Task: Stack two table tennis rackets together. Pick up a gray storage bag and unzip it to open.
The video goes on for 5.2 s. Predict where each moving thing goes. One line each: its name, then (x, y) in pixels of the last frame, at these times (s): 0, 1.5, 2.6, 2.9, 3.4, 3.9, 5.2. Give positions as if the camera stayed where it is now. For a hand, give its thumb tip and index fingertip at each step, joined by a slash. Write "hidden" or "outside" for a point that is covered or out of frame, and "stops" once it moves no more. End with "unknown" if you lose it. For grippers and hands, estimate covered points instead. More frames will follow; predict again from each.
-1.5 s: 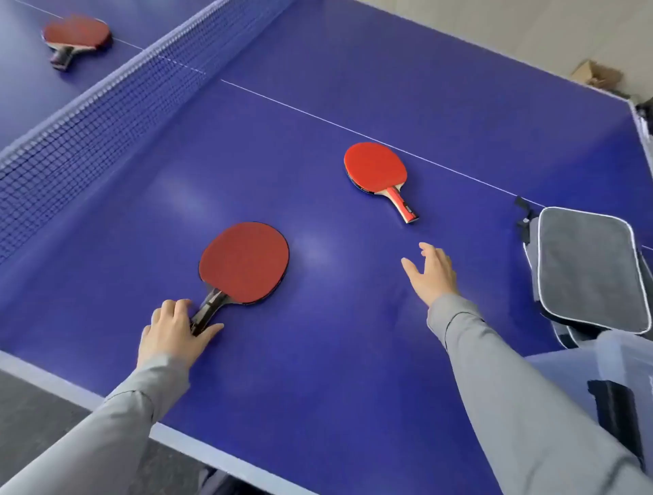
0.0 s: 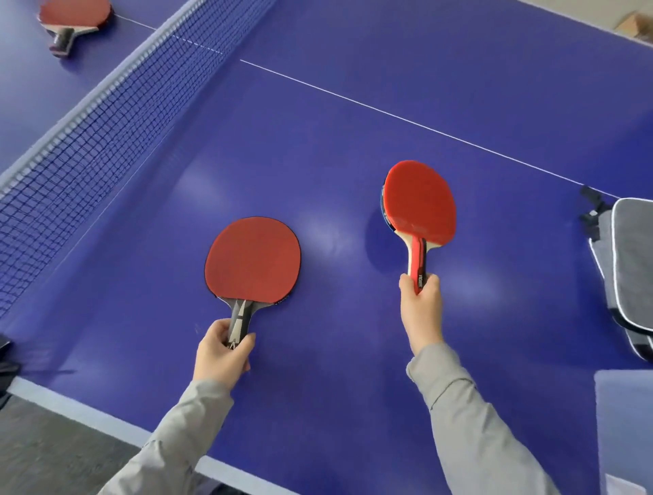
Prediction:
dark red racket with black handle: (252, 265) (253, 268) (128, 253) (130, 254) stops
bright red racket with red-striped handle: (418, 209) (252, 268) (128, 253) stops
left hand: (250, 335)/(244, 330) (239, 323)/(253, 335) (98, 317)/(101, 314) (99, 321)/(95, 314) (100, 324)/(97, 322) (150, 357)/(157, 317) outside/(629, 428)
right hand: (404, 276)/(408, 285) (234, 351)/(259, 342) (284, 396)/(318, 362) (284, 395)/(318, 361) (283, 395)/(319, 360) (307, 403)/(349, 371) outside

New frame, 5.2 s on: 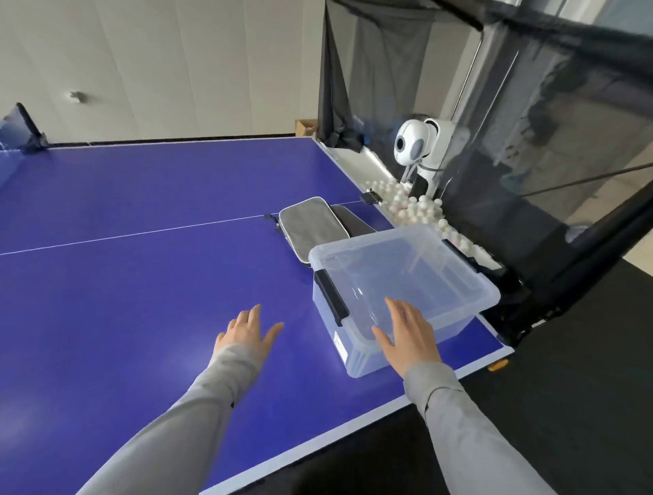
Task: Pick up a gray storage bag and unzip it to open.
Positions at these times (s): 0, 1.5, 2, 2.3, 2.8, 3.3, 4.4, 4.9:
gray zippered storage bag with white piping: (313, 228) (312, 232) (312, 194) (298, 211) (144, 322) (71, 358) (7, 373) (21, 330)
left hand: (279, 320)/(255, 300) (326, 250)/(311, 257) (316, 244)/(305, 250) (247, 235)/(257, 239) (97, 301)/(77, 291) (50, 336)/(40, 308) outside outside
right hand: (376, 324)/(388, 295) (329, 231)/(345, 229) (332, 187)/(340, 188) (329, 208)/(333, 201) (187, 283)/(188, 267) (25, 279)/(28, 283) (102, 269)/(100, 271) (105, 308)/(97, 309)

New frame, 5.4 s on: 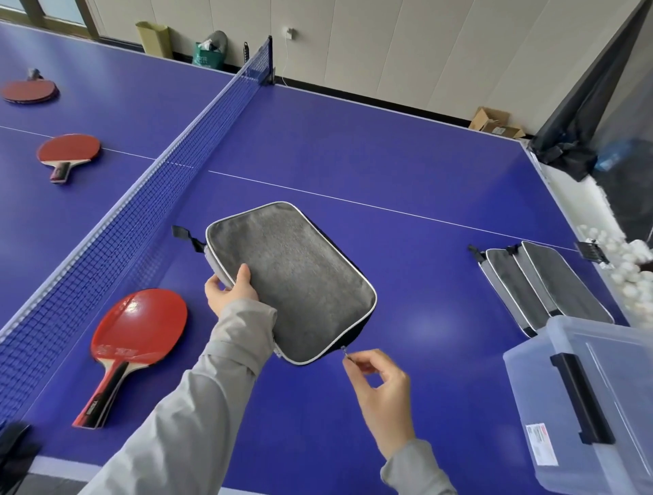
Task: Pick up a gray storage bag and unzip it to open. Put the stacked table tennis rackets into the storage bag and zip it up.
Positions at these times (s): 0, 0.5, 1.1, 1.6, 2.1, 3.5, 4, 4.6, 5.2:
bright red racket with red-striped handle: (137, 332) (137, 332) (137, 332) (137, 332) (137, 332) (137, 332) (138, 333) (152, 328) (345, 336)
gray zippered storage bag with white piping: (292, 281) (292, 281) (329, 327) (358, 332) (338, 360) (329, 362) stops
left hand: (240, 265)/(224, 271) (244, 272)/(222, 281) (282, 295)/(276, 294) (381, 337)/(355, 314) (261, 364)/(261, 341) (266, 370)/(247, 351) (129, 393)/(98, 390) (145, 387)/(133, 404) (336, 387)/(327, 389)
right hand: (346, 361)/(345, 366) (302, 375)/(300, 377) (396, 321)/(369, 321) (384, 345)/(378, 331) (413, 376)/(412, 363) (372, 388)/(381, 363) (389, 406)/(402, 376) (397, 405)/(415, 378) (403, 412)/(419, 384)

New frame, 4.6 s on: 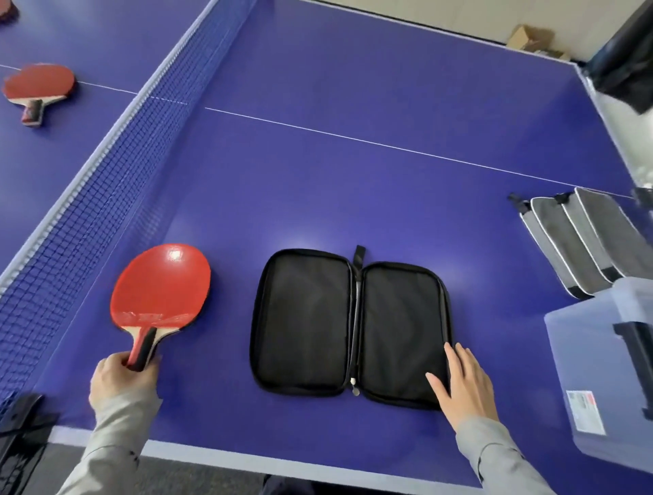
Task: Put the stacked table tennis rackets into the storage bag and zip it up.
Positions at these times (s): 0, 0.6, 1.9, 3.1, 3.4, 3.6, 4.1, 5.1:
bright red racket with red-striped handle: (159, 292) (393, 302) (450, 313) (463, 304) (471, 305) (479, 305) (491, 304) (549, 325)
left hand: (158, 355)/(148, 373) (365, 355)/(355, 358) (382, 305)/(357, 297) (383, 317)/(364, 293) (386, 319)/(370, 295) (390, 319)/(375, 297) (388, 322)/(376, 294) (274, 346)/(267, 325)
right hand: (430, 372)/(450, 344) (436, 379)/(454, 350) (443, 314)/(446, 301) (434, 306)/(438, 304) (439, 313)/(440, 303) (441, 313)/(443, 303) (443, 312)/(445, 302) (451, 379)/(449, 364)

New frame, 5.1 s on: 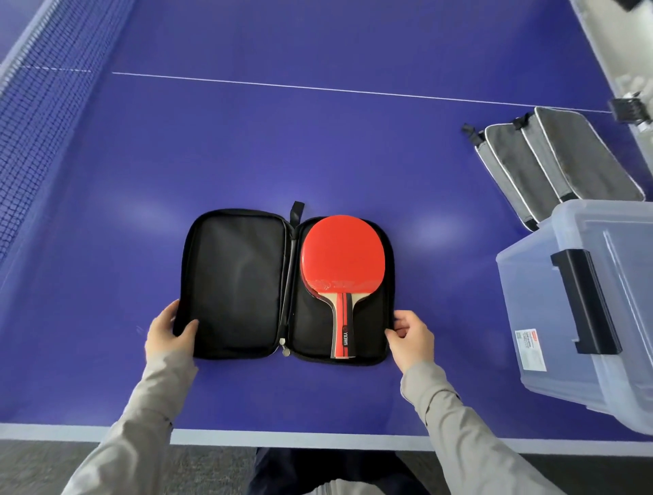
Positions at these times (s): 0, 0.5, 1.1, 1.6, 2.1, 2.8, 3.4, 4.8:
gray zippered storage bag with white piping: (289, 287) (334, 274) (345, 288) (350, 290) (355, 293) (313, 243) (294, 244) (322, 290)
left hand: (193, 322)/(186, 301) (340, 334)/(346, 289) (305, 282)/(277, 269) (325, 271)/(306, 275) (335, 276)/(319, 266) (293, 242)/(270, 257) (274, 247)/(253, 263) (288, 287)/(279, 248)
right hand: (389, 332)/(388, 317) (396, 282)/(397, 278) (390, 288)/(397, 285) (401, 288)/(401, 270) (404, 287)/(398, 273) (331, 327)/(352, 329) (344, 334)/(347, 347) (415, 234)/(413, 228)

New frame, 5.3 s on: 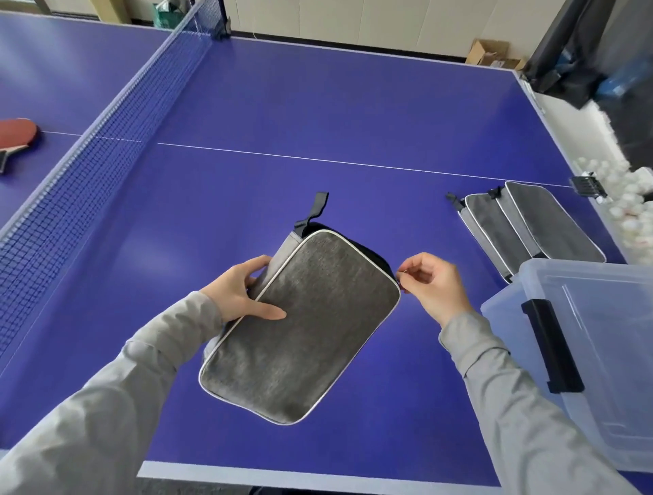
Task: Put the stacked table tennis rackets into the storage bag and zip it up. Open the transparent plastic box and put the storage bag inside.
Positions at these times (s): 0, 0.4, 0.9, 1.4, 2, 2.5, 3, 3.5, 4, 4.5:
gray zippered storage bag with white piping: (300, 326) (298, 333) (318, 346) (298, 351) (147, 344) (99, 344) (111, 347) (106, 339) stops
left hand: (286, 317)/(286, 276) (288, 326)/(292, 282) (317, 335)/(325, 290) (297, 341)/(287, 302) (123, 331)/(123, 307) (70, 329)/(76, 313) (76, 331)/(59, 315) (194, 334)/(189, 299) (359, 382)/(348, 341) (532, 437)/(502, 383)
right hand: (400, 276)/(400, 274) (395, 277)/(394, 274) (377, 266)/(375, 264) (353, 272)/(353, 261) (295, 340)/(313, 309) (265, 364)/(295, 328) (265, 368)/(292, 331) (276, 353)/(304, 324) (415, 428)/(444, 397) outside

